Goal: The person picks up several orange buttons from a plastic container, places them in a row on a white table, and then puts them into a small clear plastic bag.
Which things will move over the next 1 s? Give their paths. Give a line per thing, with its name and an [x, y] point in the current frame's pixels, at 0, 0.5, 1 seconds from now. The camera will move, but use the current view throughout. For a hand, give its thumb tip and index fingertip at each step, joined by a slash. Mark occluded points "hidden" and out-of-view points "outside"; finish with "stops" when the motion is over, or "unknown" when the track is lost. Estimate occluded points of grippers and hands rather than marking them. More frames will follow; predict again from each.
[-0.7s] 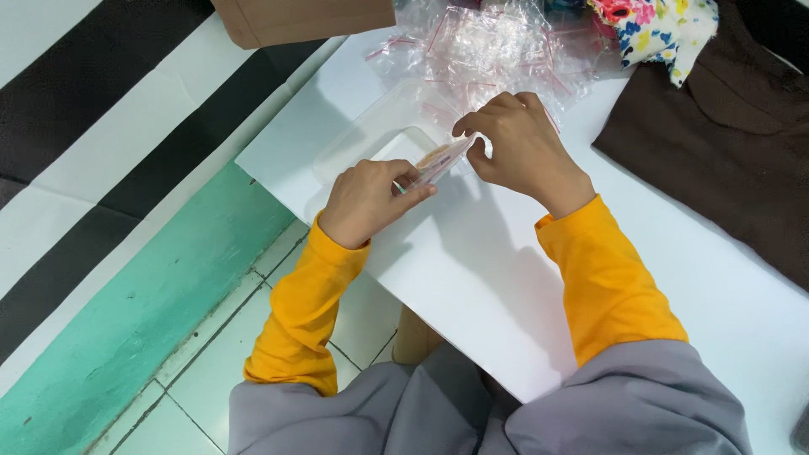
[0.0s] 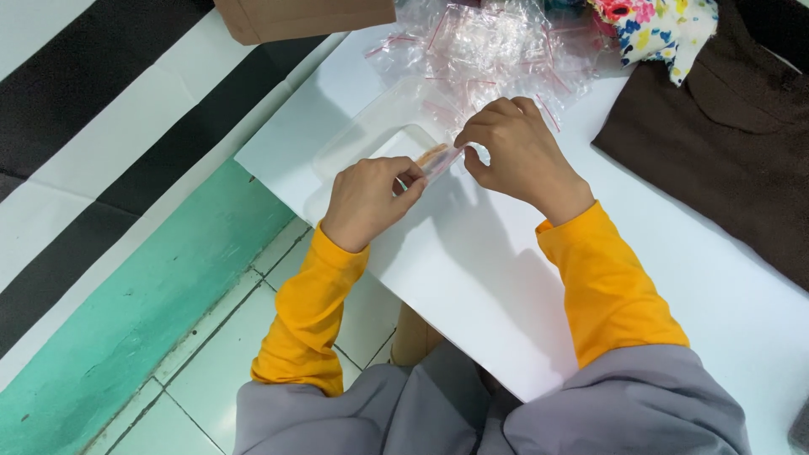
left hand: [421, 185]/[420, 180] [425, 185]/[419, 173] [476, 233]/[477, 225]
right hand: [471, 153]/[464, 148] [470, 157]/[458, 141] [471, 200]/[468, 181]

